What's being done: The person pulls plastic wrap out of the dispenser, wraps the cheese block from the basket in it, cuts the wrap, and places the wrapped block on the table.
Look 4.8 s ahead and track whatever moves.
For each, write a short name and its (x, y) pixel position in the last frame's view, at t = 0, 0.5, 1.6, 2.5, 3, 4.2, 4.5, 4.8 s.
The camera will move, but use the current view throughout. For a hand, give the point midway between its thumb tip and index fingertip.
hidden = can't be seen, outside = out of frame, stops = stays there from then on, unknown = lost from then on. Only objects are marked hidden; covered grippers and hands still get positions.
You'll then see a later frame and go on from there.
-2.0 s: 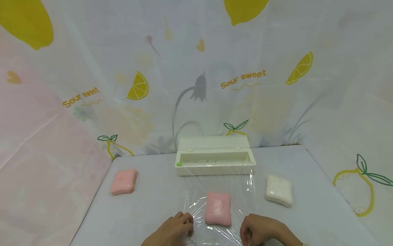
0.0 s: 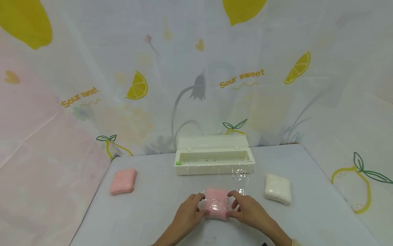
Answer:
pink cheese block: (216, 204) (217, 203) (216, 175) stops
clear plastic wrap sheet: (217, 194) (217, 194) (217, 174) stops
green cutter slider: (178, 163) (178, 163) (178, 163) (178, 163) (178, 163) (181, 164) (189, 163) (202, 162)
left hand: (203, 207) (205, 210) (205, 169) (178, 164) stops
right hand: (224, 207) (220, 211) (221, 169) (223, 163) (204, 159) (179, 163) (186, 162) (198, 162)

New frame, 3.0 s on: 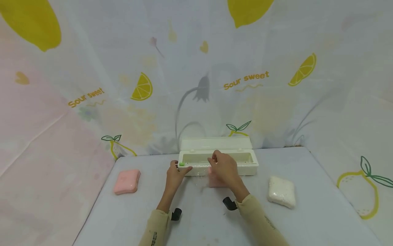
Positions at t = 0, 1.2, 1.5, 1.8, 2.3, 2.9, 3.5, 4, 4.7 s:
green cutter slider: (182, 165) (184, 165) (192, 164) (205, 163) (254, 161) hidden hidden hidden hidden
left hand: (181, 165) (184, 165) (184, 166) (184, 165) (184, 164) (183, 163) (187, 168) (188, 171) (190, 171)
right hand: (207, 161) (182, 164) (189, 163) (201, 164) (251, 162) (243, 167) (244, 168) stops

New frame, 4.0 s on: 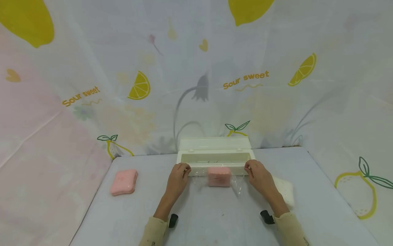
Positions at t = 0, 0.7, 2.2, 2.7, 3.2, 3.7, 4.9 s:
pink cheese block: (219, 177) (219, 177) (220, 180) (220, 180) (221, 180) (219, 180) (222, 208)
clear plastic wrap sheet: (219, 177) (219, 177) (220, 180) (220, 180) (221, 181) (220, 180) (222, 208)
left hand: (187, 171) (189, 171) (203, 177) (204, 177) (207, 181) (205, 179) (218, 188)
right hand: (244, 170) (245, 169) (232, 180) (229, 182) (228, 183) (227, 183) (224, 232)

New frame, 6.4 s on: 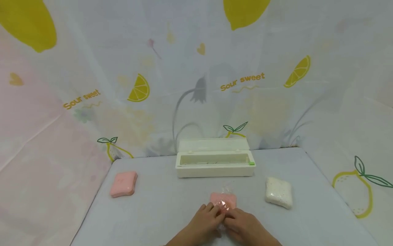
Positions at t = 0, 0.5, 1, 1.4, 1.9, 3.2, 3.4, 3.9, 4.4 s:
pink cheese block: (223, 205) (222, 207) (224, 207) (225, 208) (225, 208) (216, 199) (218, 197) (222, 199) (221, 199)
left hand: (219, 227) (215, 214) (218, 208) (222, 215) (224, 210) (221, 213) (219, 215) stops
right hand: (222, 228) (223, 214) (224, 209) (224, 202) (230, 200) (239, 199) (238, 202) (228, 217) (220, 224)

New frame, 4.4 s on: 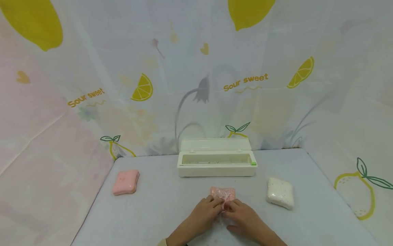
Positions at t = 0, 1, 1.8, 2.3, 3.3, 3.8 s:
pink cheese block: (223, 199) (223, 201) (224, 201) (223, 200) (224, 211) (224, 208)
clear plastic wrap sheet: (223, 199) (223, 201) (224, 201) (223, 200) (224, 211) (224, 208)
left hand: (218, 214) (217, 204) (217, 202) (214, 209) (214, 206) (214, 214)
right hand: (222, 223) (224, 208) (223, 203) (227, 207) (223, 207) (223, 218)

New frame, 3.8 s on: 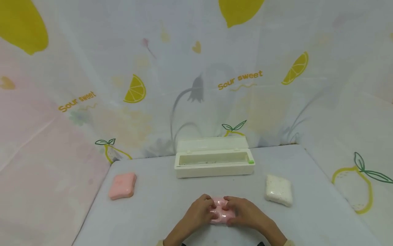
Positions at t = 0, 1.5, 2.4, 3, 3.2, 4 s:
pink cheese block: (222, 210) (275, 167) stops
clear plastic wrap sheet: (222, 210) (275, 167) stops
left hand: (212, 214) (205, 206) (183, 175) (186, 165) (187, 165) (184, 161)
right hand: (222, 218) (281, 169) (257, 159) (231, 160) (228, 162) (224, 162)

